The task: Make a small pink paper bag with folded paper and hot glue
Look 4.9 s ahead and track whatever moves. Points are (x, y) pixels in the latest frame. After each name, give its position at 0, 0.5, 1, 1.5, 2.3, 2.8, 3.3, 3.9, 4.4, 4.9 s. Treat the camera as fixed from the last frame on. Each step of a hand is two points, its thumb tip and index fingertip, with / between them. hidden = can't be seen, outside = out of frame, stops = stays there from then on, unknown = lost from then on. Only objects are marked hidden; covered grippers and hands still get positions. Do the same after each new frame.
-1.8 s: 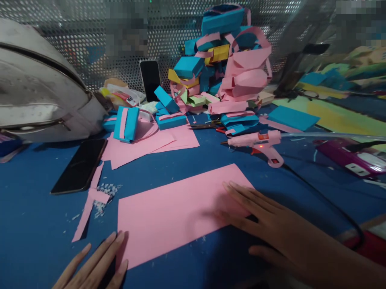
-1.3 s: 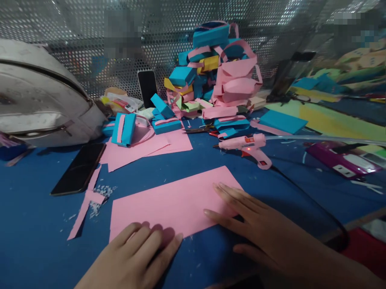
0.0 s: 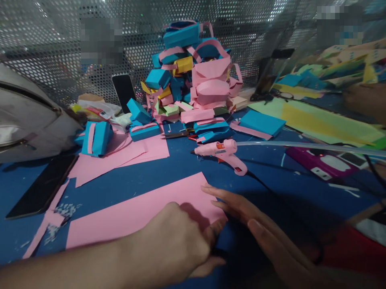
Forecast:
pink paper sheet with creases: (148, 218) (142, 221) (139, 235) (134, 237) (147, 248) (140, 250) (137, 265) (141, 259) (145, 252) (137, 259)
left hand: (221, 264)/(217, 218) (194, 255)/(208, 226) unknown
right hand: (247, 224)/(223, 193) (222, 224)/(211, 191) (213, 229)/(194, 215) (189, 228)/(186, 223) (185, 229)/(176, 233) outside/(156, 262) outside/(177, 253) (233, 273)/(219, 226) (202, 261)/(204, 230) outside/(174, 223)

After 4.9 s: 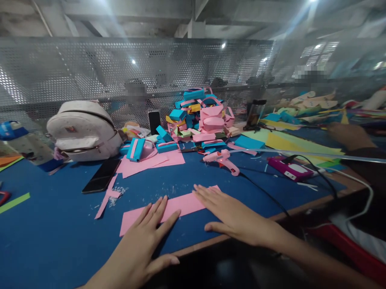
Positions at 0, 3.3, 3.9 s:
pink paper sheet with creases: (175, 206) (178, 204) (175, 197)
left hand: (175, 261)/(180, 213) (147, 199)/(159, 194) (164, 200)/(167, 193)

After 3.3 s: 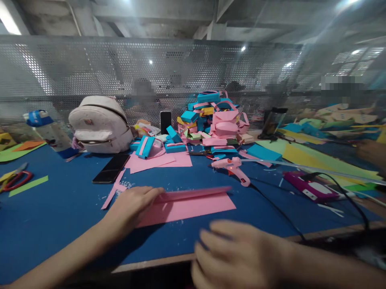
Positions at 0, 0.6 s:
left hand: (152, 196)/(164, 193) (168, 199)/(171, 193)

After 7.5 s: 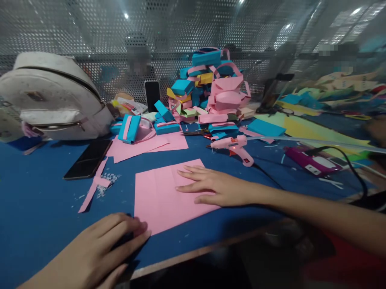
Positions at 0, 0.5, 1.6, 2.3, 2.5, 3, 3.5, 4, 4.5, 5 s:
pink paper sheet with creases: (173, 193) (179, 192) (178, 195) (176, 196) (177, 194) (176, 193) (178, 179) (177, 181) stops
right hand: (194, 203)/(178, 190) (197, 201)/(179, 190) (197, 195)/(179, 191) (202, 211)/(184, 184) (208, 223)/(190, 204) (199, 225)/(186, 216) (201, 195)/(201, 198) (199, 196)/(202, 197) (199, 195)/(202, 198) (187, 204)/(175, 178)

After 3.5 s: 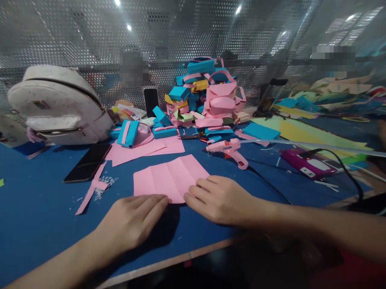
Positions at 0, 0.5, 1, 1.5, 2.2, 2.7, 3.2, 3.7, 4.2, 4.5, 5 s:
left hand: (157, 213)/(170, 203) (156, 215)/(164, 209) (167, 217)/(172, 197) (170, 218)/(182, 188) (161, 198)/(168, 172) (151, 185)/(168, 173) (152, 185)/(167, 174) (159, 200)/(176, 192) (160, 215)/(175, 203) (163, 199)/(167, 201) (155, 194)/(159, 194)
right hand: (193, 197)/(194, 201) (193, 199)/(196, 200) (193, 198)/(196, 201) (180, 206)/(169, 181) (184, 213)/(164, 187) (177, 234)/(151, 216) (172, 254)/(144, 223) (226, 239)/(202, 199) (197, 204)/(194, 200) (192, 196)/(193, 200) (187, 192)/(196, 193)

